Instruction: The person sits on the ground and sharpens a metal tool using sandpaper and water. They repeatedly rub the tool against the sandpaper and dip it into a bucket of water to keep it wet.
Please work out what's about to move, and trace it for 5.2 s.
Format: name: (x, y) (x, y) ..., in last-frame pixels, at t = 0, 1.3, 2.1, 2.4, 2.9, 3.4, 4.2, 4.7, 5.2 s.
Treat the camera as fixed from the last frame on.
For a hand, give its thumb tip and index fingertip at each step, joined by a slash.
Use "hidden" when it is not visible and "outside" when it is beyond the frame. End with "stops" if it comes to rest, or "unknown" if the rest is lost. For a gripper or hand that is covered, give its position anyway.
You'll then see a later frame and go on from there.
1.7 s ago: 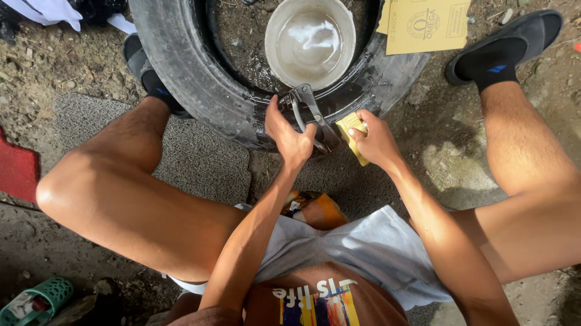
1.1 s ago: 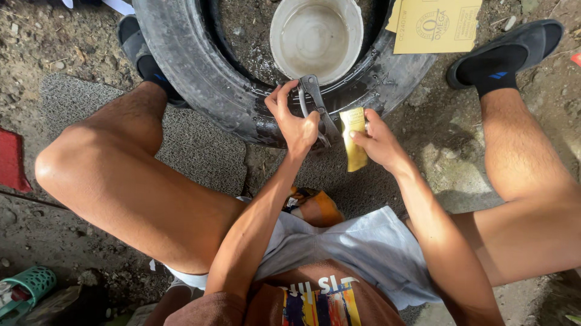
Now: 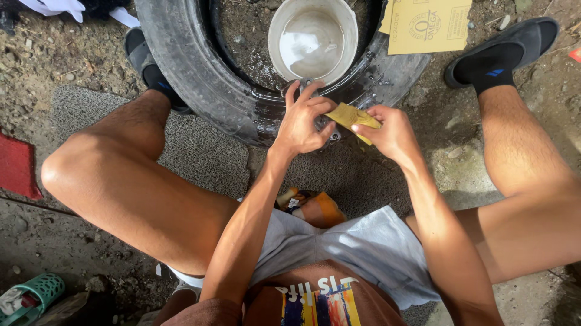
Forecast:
gray metal bracket tool: (321, 120) (312, 108) (310, 109) stops
folded piece of sandpaper: (352, 120) (346, 143) (340, 145) (336, 139) (332, 135) (340, 146) (330, 139) (334, 145) (349, 137)
left hand: (331, 127)/(334, 111) (312, 121)/(285, 89) (309, 122)/(282, 92) stops
right hand: (353, 128)/(361, 117) (335, 139)/(352, 146) (329, 137)/(346, 143) (329, 138)/(344, 143) (328, 138)/(344, 143) (331, 142)/(346, 145) (330, 143)/(343, 147) (332, 147)/(340, 145) (341, 139)/(349, 140)

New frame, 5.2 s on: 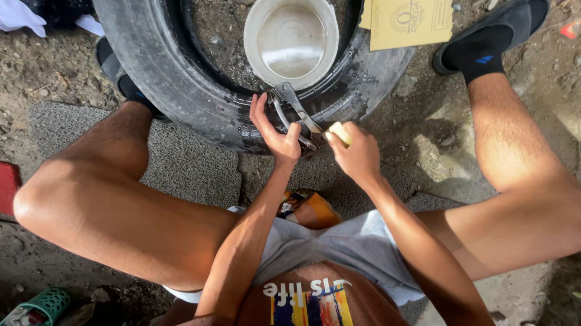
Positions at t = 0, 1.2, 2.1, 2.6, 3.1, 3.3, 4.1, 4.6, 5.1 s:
gray metal bracket tool: (295, 110) (295, 109) (286, 112) (282, 109) (290, 110) (291, 104) (302, 97) stops
folded piece of sandpaper: (339, 133) (319, 143) (310, 137) (305, 130) (310, 137) (313, 129) (324, 119) (331, 123) (330, 120)
left hand: (294, 124)/(265, 94) (290, 122)/(262, 93) (282, 120)/(253, 91) (280, 121)/(250, 91) (286, 116)/(257, 91) (291, 114)/(265, 88) (306, 104)/(276, 82) stops
right hand: (331, 136)/(339, 136) (314, 150)/(330, 126) (303, 138)/(321, 130) (300, 141)/(319, 129) (304, 143)/(320, 121) (310, 131)/(326, 117) (329, 128)/(337, 111) stops

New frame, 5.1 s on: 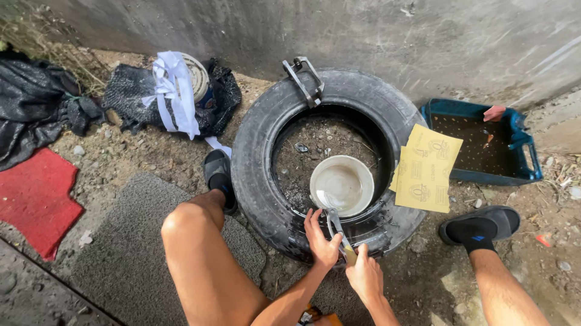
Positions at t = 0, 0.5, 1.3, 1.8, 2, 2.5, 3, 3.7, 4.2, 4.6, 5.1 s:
gray metal bracket tool: (336, 228) (336, 228) (336, 233) (335, 233) (335, 234) (333, 234) (331, 234) (329, 233) (326, 235) (324, 236) (323, 241)
folded piece of sandpaper: (350, 256) (353, 255) (353, 257) (351, 256) (351, 254) (352, 248) (348, 263) hidden hidden hidden (364, 258)
left hand: (339, 234)/(319, 211) (340, 235)/(319, 210) (339, 238)/(319, 213) (337, 238)/(320, 212) (335, 239)/(324, 214) (334, 241)/(322, 213) (331, 242)/(319, 213) (327, 242)/(316, 213) (323, 242)/(313, 212) (320, 241)/(309, 211) (318, 243)/(308, 212)
right hand: (349, 262)/(360, 249) (349, 256)/(360, 251) (350, 254)/(362, 260) (350, 255)/(358, 258) (349, 258)/(356, 257) (347, 251)/(356, 257) (342, 261)/(354, 264) (343, 260)/(351, 258) (332, 261)/(345, 263) (331, 260)/(344, 264) (356, 261)/(367, 253)

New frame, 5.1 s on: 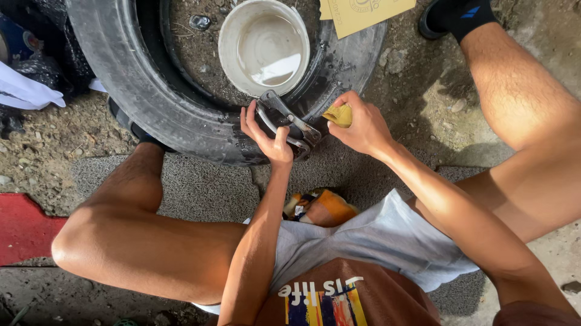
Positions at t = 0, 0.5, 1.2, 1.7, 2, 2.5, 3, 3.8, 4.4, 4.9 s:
gray metal bracket tool: (288, 123) (283, 119) (284, 117) (290, 118) (292, 112) (293, 111) (290, 111) (295, 112) (303, 109) (305, 110)
folded piece of sandpaper: (339, 115) (314, 146) (320, 128) (339, 126) (340, 112) (332, 127) (323, 118) (334, 128) (328, 140) (327, 141)
left hand: (284, 129)/(254, 102) (283, 129)/(251, 103) (286, 127)/(256, 100) (289, 123)/(260, 99) (291, 116)/(258, 95) (293, 115)/(261, 95) (295, 114)/(262, 93) (297, 113)/(265, 92) (305, 116)/(285, 79) (306, 117)/(285, 77)
right hand: (331, 124)/(341, 107) (319, 161)/(313, 149) (327, 149)/(315, 139) (337, 136)/(335, 120) (343, 120)/(341, 108) (329, 146)/(332, 139) (329, 136)/(329, 127) (335, 138)/(333, 124) (332, 152)/(336, 145) (326, 155)/(327, 147)

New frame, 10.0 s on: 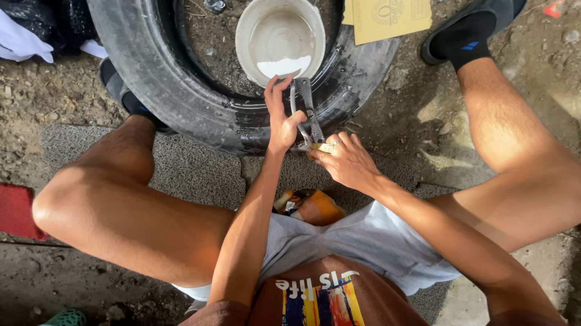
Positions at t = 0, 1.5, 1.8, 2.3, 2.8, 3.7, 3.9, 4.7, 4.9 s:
gray metal bracket tool: (305, 110) (281, 110) (284, 119) (290, 117) (293, 100) (265, 101) stops
folded piece of sandpaper: (316, 148) (314, 78) (287, 48) (306, 75) (316, 129) (304, 136) (301, 134) (304, 137) (295, 140)
left hand: (305, 116)/(292, 74) (270, 117)/(258, 84) (270, 125)/(263, 89) (278, 121)/(269, 88) (284, 107)/(275, 71) (255, 109)/(229, 77) (253, 108)/(228, 78) (253, 113)/(228, 81) (254, 114)/(230, 81)
right hand: (320, 162)/(312, 153) (321, 79)/(315, 96) (282, 45)/(294, 51) (286, 55)/(285, 72) (318, 123)/(316, 137) (302, 153)/(293, 135) (296, 147)/(290, 129) (307, 157)/(294, 133) (299, 157)/(292, 132)

